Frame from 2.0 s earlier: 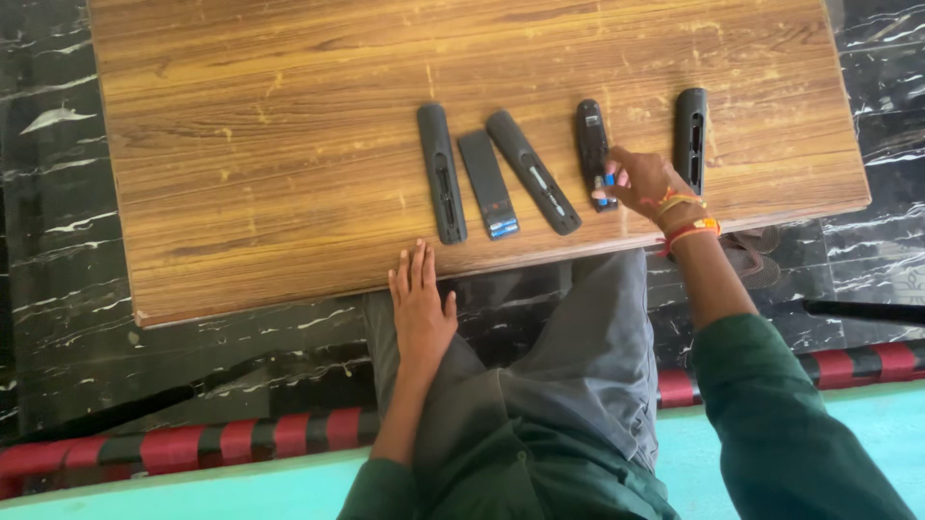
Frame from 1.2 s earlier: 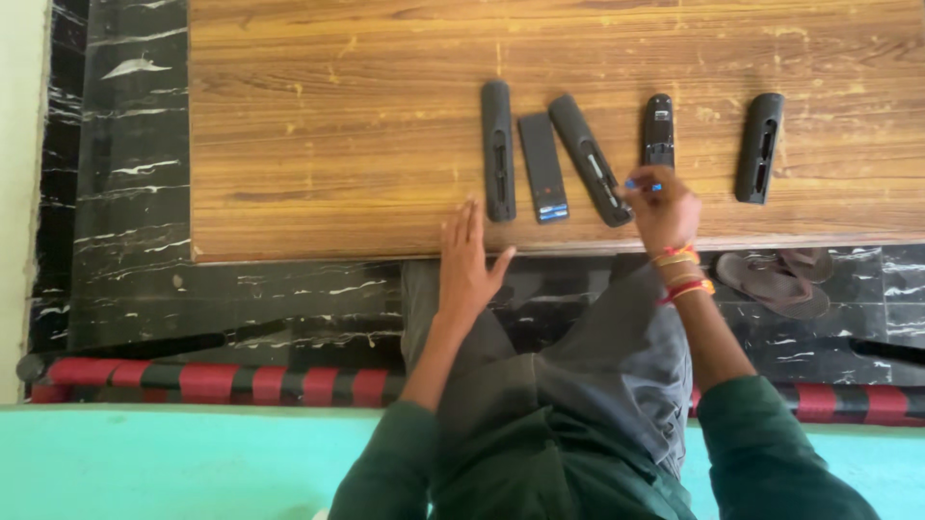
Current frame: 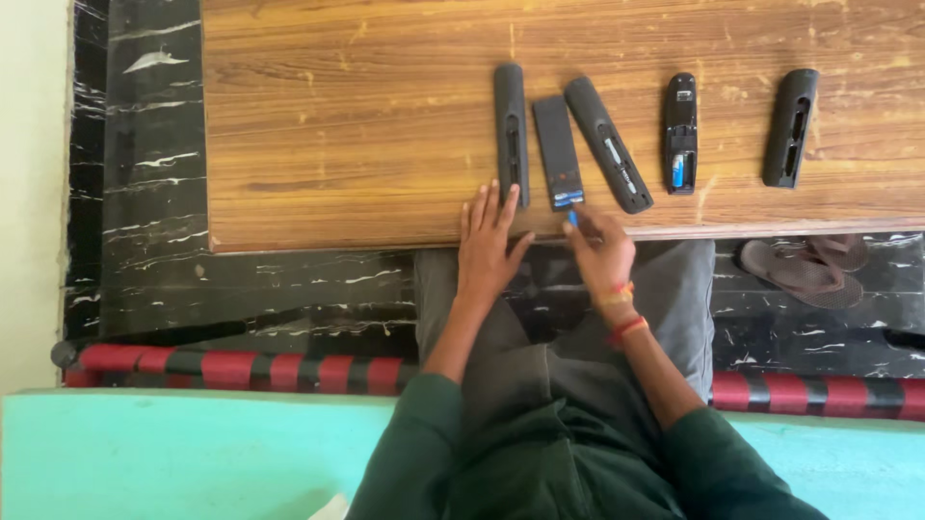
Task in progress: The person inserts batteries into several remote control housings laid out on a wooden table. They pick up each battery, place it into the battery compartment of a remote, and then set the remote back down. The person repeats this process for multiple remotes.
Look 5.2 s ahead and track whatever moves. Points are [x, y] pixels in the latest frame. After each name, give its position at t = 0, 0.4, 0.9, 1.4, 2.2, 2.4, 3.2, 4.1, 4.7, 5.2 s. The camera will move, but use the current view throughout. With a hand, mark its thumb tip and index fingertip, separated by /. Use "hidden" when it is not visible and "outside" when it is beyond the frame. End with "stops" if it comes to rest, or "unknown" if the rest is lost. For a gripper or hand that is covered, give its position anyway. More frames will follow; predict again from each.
flat rectangular black remote: [558, 153] [558, 153] [558, 153] [552, 147] [587, 140] [594, 144] stops
long gray remote: [607, 144] [607, 144] [607, 144] [607, 144] [632, 130] [638, 134] stops
blue and white battery: [572, 220] [539, 148] stops
blue battery: [568, 195] [568, 195] [568, 195] [568, 195] [590, 188] [597, 191] [602, 188] [566, 143] stops
blue battery: [569, 202] [569, 202] [569, 202] [569, 202] hidden hidden hidden hidden [610, 196] [610, 194]
silver battery: [627, 179] [627, 179] [627, 179] [627, 179] [644, 168] [651, 171] stops
silver battery: [611, 150] [611, 150] [611, 150] [611, 150] [635, 139] stops
right hand: [568, 227]/[579, 204] [575, 212]/[573, 199] [671, 215]/[675, 205] [539, 198]/[582, 179] [570, 188]/[610, 181] [578, 192]/[619, 183] [581, 194]/[612, 190] [576, 164]/[590, 156] [589, 199]/[623, 193] [595, 197]/[622, 188]

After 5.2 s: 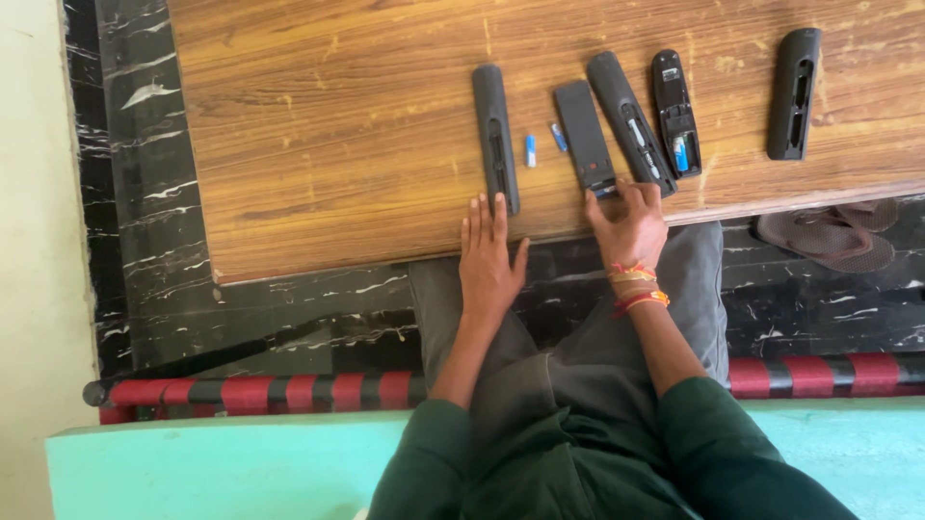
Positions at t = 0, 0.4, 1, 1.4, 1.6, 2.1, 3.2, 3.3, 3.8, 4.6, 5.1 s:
blue battery: [606, 191] [606, 188] [595, 191] [586, 199] [586, 200] [575, 186] [542, 143] stops
silver battery: [650, 163] [650, 163] [650, 163] [650, 163] [650, 163] [650, 163] [642, 157] [642, 158] [644, 157] [552, 167] [542, 155]
right hand: [590, 195]/[618, 182] [602, 199]/[620, 177] [584, 205]/[586, 190] [581, 210]/[587, 194] [581, 211]/[587, 192] [573, 190]/[582, 181] [628, 176]/[644, 152] [627, 176]/[644, 152] [632, 192]/[648, 150] [554, 174]/[556, 154] [606, 237]/[612, 228]

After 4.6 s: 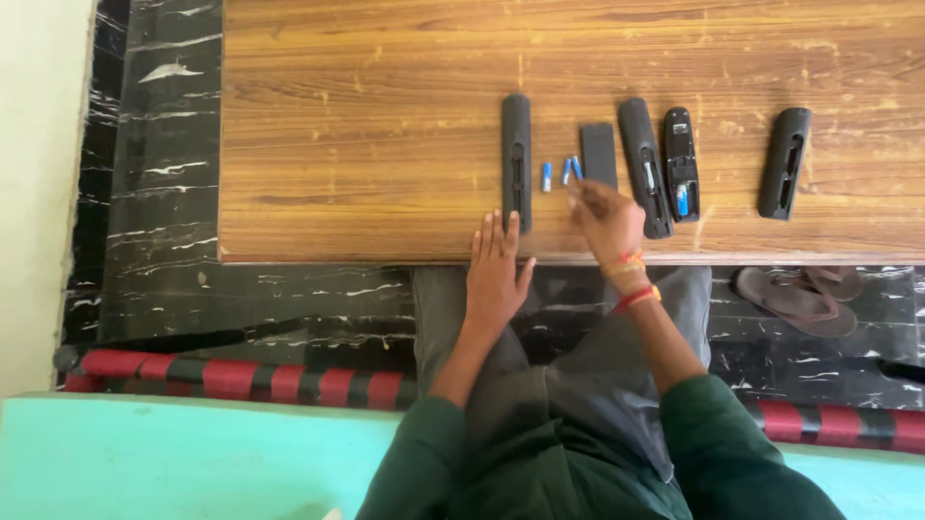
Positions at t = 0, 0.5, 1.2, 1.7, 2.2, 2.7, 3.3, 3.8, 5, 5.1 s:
blue and white battery: [682, 201] [682, 201] [685, 197] [688, 200] [688, 199] [691, 200] [691, 201] [689, 199] [558, 173] [558, 173]
right hand: [575, 199]/[578, 182] [615, 264]/[621, 257] [682, 211]/[688, 179] [698, 209]/[686, 180] [701, 220]/[694, 174] [699, 213]/[705, 186] [697, 226]/[707, 185] [689, 229]/[699, 176] [543, 246]/[548, 243] [562, 263]/[569, 262]

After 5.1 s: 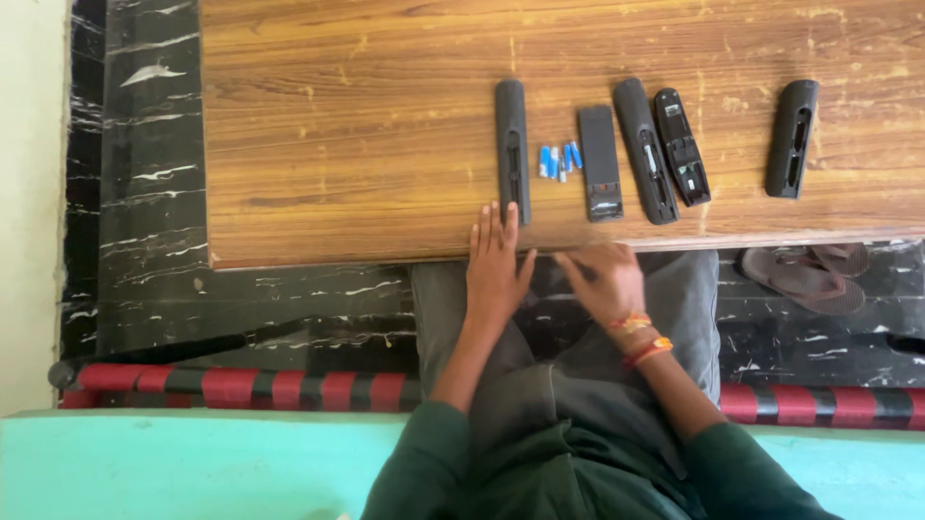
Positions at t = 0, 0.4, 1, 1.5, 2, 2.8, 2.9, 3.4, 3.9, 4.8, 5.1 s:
long gray remote: [645, 150] [645, 150] [643, 152] [644, 152] [645, 151] [645, 151] [645, 151] [645, 151] [645, 151] [651, 152] [663, 157]
glossy black curved remote: [682, 146] [682, 146] [682, 146] [682, 146] [682, 146] [682, 146] [682, 146] [682, 146] [682, 146] [693, 146] [702, 146]
silver battery: [649, 159] [649, 159] [649, 158] [650, 154] [645, 163] [534, 148] stops
right hand: [561, 256]/[569, 254] [658, 214]/[666, 205] [638, 172]/[646, 148] [632, 175]/[648, 144] [640, 166]/[649, 160] [581, 242]/[582, 238] [592, 250]/[591, 246] [604, 237]/[622, 219] [594, 223]/[610, 194] [627, 219]/[658, 203] [644, 216]/[673, 206]

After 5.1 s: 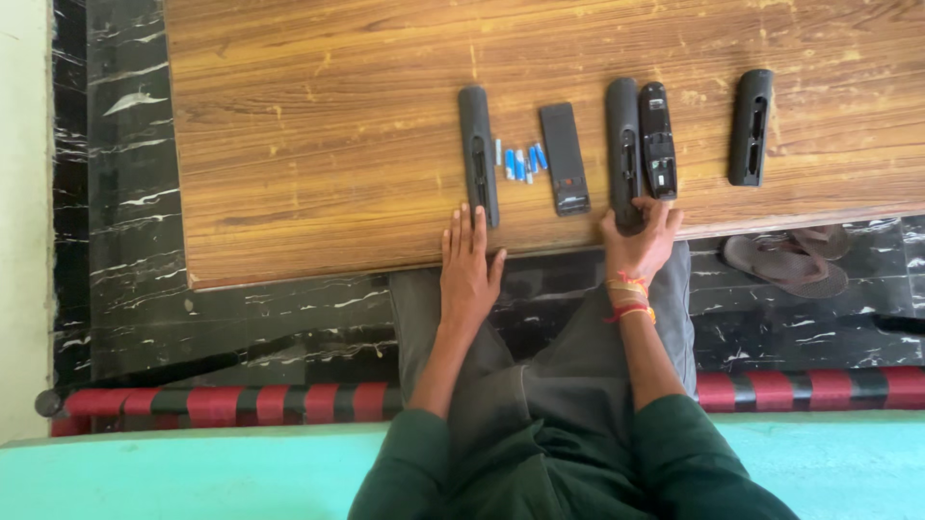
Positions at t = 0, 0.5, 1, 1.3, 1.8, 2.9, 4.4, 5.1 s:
long gray remote: [624, 153] [612, 152] [613, 150] [603, 151] [594, 154] [605, 152] stops
right hand: [612, 212]/[639, 201] [603, 214]/[630, 200] [594, 216]/[619, 203] [587, 217]/[612, 203] [588, 217]/[610, 203] [594, 213]/[620, 201] [718, 173]/[771, 146] [713, 181]/[774, 154]

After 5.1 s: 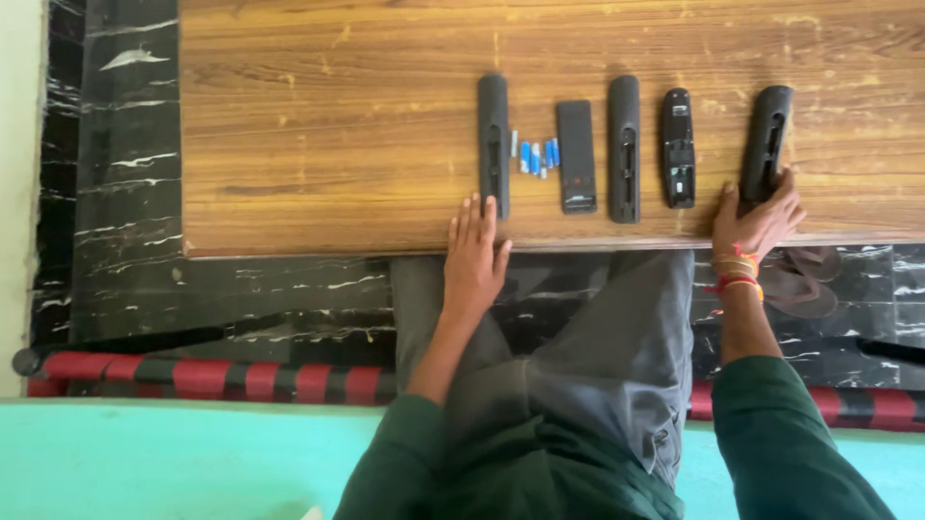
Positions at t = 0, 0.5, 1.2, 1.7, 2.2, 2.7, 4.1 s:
long gray remote: [494, 146] [494, 146] [494, 146] [452, 166] [463, 184] [754, 172] [746, 144]
short gray remote: [765, 144] [762, 140] [650, 192] [520, 166] [487, 166] stops
left hand: [510, 241]/[489, 197] [510, 240]/[488, 197] [532, 225]/[478, 182] [487, 207]/[452, 195] [498, 228]/[469, 226] [632, 291]/[615, 238] [505, 225]/[467, 180]
right hand: [727, 187]/[791, 164] [721, 197]/[790, 176] [651, 230]/[677, 207] [527, 215]/[547, 182] [512, 222]/[521, 197] [732, 219]/[758, 200] [579, 227]/[576, 204]

